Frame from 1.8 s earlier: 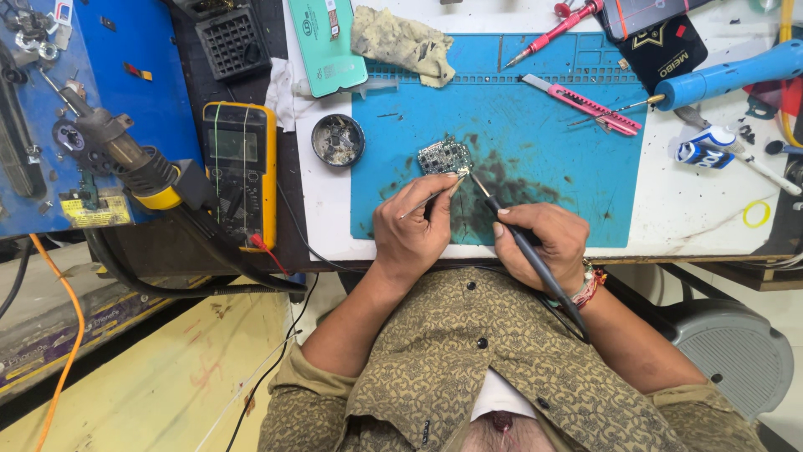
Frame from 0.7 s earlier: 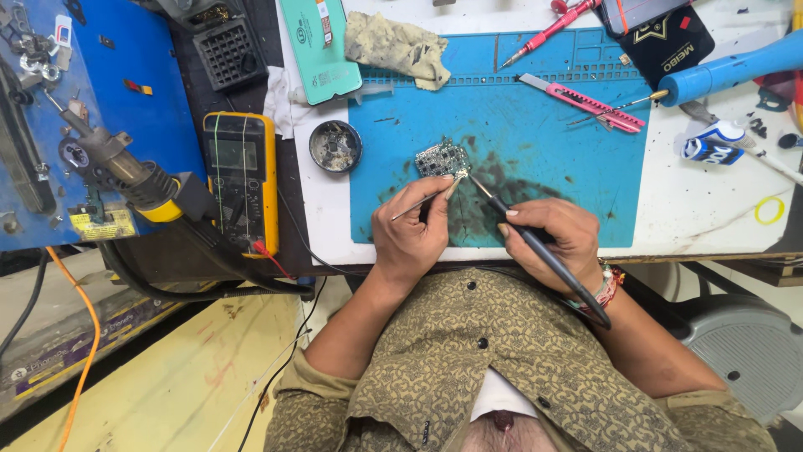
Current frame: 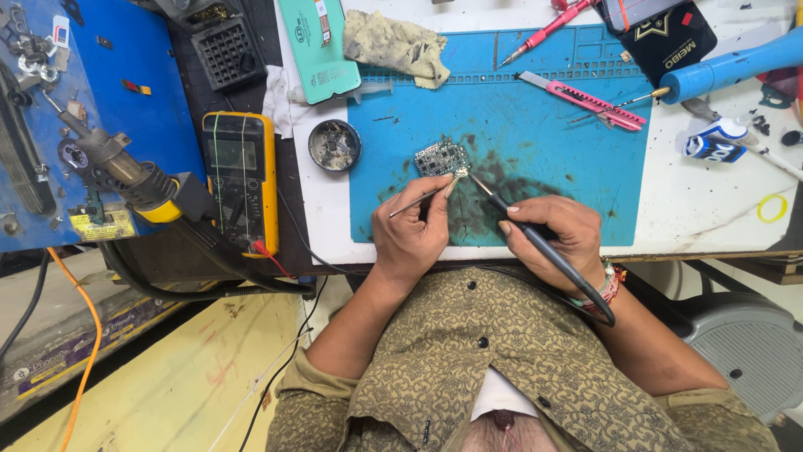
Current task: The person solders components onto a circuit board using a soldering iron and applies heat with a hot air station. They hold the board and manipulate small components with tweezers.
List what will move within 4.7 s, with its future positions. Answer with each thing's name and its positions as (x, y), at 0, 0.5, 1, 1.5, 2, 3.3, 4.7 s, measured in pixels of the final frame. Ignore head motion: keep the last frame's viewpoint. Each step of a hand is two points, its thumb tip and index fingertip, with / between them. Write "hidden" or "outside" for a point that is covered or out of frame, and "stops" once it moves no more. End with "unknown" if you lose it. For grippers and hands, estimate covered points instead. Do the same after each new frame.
black-handled soldering iron: (528, 231) (536, 234) (539, 231) (531, 244) (557, 238) (463, 197) (529, 188)
metal tweezers: (423, 198) (423, 197) (423, 198) (427, 201) (424, 200) (337, 215) (401, 193)
small circuit board: (442, 161) (442, 161) (442, 161) (442, 161) (442, 161) (432, 179) (463, 162)
left hand: (448, 188)/(447, 179) (449, 187)/(448, 179) (447, 186)/(447, 178) (450, 190)/(449, 180) (450, 189)/(449, 180) (345, 210)/(351, 195) (431, 183)/(431, 177)
right hand: (506, 226)/(514, 214) (514, 226)/(522, 215) (517, 218)/(527, 209) (520, 239)/(512, 235) (532, 216)/(539, 210) (423, 218)/(445, 167) (500, 189)/(511, 142)

